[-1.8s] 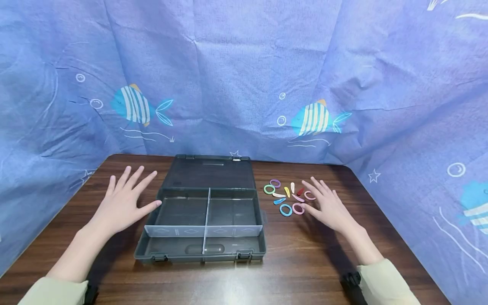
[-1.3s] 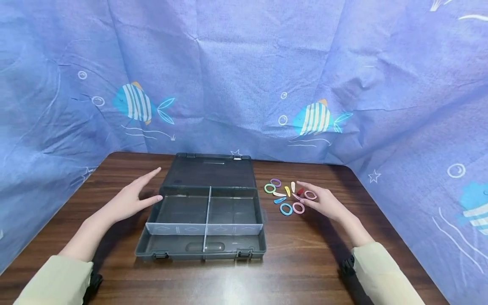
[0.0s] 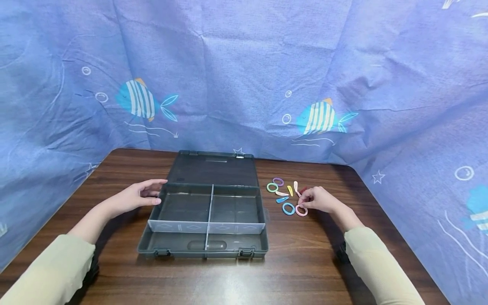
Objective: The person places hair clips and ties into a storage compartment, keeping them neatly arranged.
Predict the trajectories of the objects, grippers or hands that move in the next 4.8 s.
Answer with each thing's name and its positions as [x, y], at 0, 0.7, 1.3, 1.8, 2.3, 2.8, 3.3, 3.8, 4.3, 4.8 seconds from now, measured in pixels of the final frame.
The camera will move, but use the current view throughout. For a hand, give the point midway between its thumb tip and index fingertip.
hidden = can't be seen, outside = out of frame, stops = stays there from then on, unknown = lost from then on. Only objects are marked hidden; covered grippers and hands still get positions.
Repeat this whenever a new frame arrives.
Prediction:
pink hair tie: [301, 209] [302, 210] [295, 197] [282, 182] [264, 173] [238, 166] [210, 169] [183, 182] [172, 200] [171, 213]
right hand: [301, 207] [302, 205] [295, 193] [283, 178] [262, 168] [237, 160] [209, 163] [181, 175] [169, 194] [169, 208]

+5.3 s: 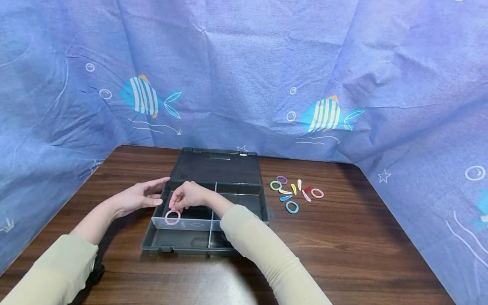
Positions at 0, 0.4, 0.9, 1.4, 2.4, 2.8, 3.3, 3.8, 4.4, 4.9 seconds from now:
right hand: [170, 210] [172, 205] [178, 192] [194, 185] [261, 175] [282, 175] [289, 186] [294, 196] [293, 203] [293, 204]

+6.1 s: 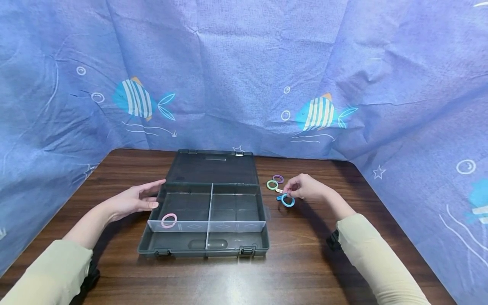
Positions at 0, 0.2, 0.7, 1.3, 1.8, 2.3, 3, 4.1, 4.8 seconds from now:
blue hair tie: [287, 200] [284, 197] [271, 185] [256, 172] [238, 166] [221, 173] [200, 184] [185, 211] [185, 221]
right hand: [287, 195] [283, 193] [270, 180] [254, 167] [236, 160] [219, 166] [198, 178] [181, 206] [181, 217]

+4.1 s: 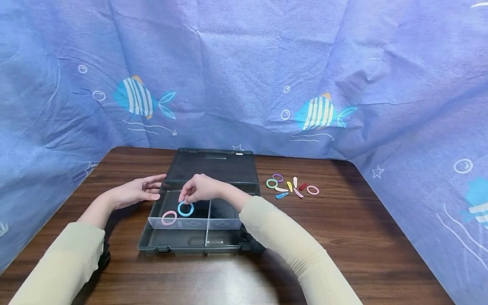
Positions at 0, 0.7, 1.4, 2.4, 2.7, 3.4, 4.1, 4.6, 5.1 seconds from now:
blue hair tie: [185, 208] [185, 219] stops
right hand: [181, 204] [181, 215] [180, 211] [203, 197] [216, 191] [256, 172] [296, 156] [309, 158] [314, 171]

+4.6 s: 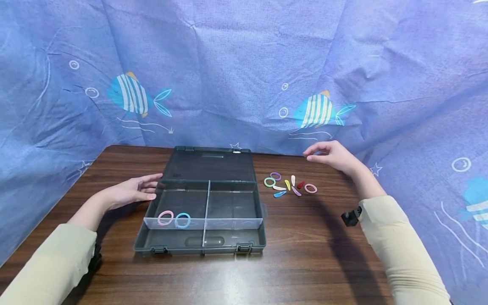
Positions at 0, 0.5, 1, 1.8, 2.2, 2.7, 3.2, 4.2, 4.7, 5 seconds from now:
pink hair tie: [310, 188] [310, 188] [310, 188] [310, 188] [310, 188] [310, 188] [310, 189] [306, 181] [301, 172] [297, 165]
right hand: [308, 157] [313, 170] [315, 180] [311, 186] [310, 187] [310, 187] [310, 188] [306, 180] [300, 169] [296, 162]

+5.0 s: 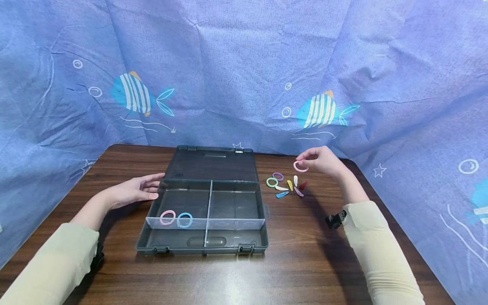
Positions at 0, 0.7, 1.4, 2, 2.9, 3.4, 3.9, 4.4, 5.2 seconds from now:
pink hair tie: [300, 166] [284, 155] [259, 154] [238, 156] [209, 175] [201, 190] [200, 205] [199, 213] [200, 220]
right hand: [299, 163] [281, 151] [256, 149] [234, 152] [203, 171] [194, 188] [192, 204] [190, 212] [192, 217]

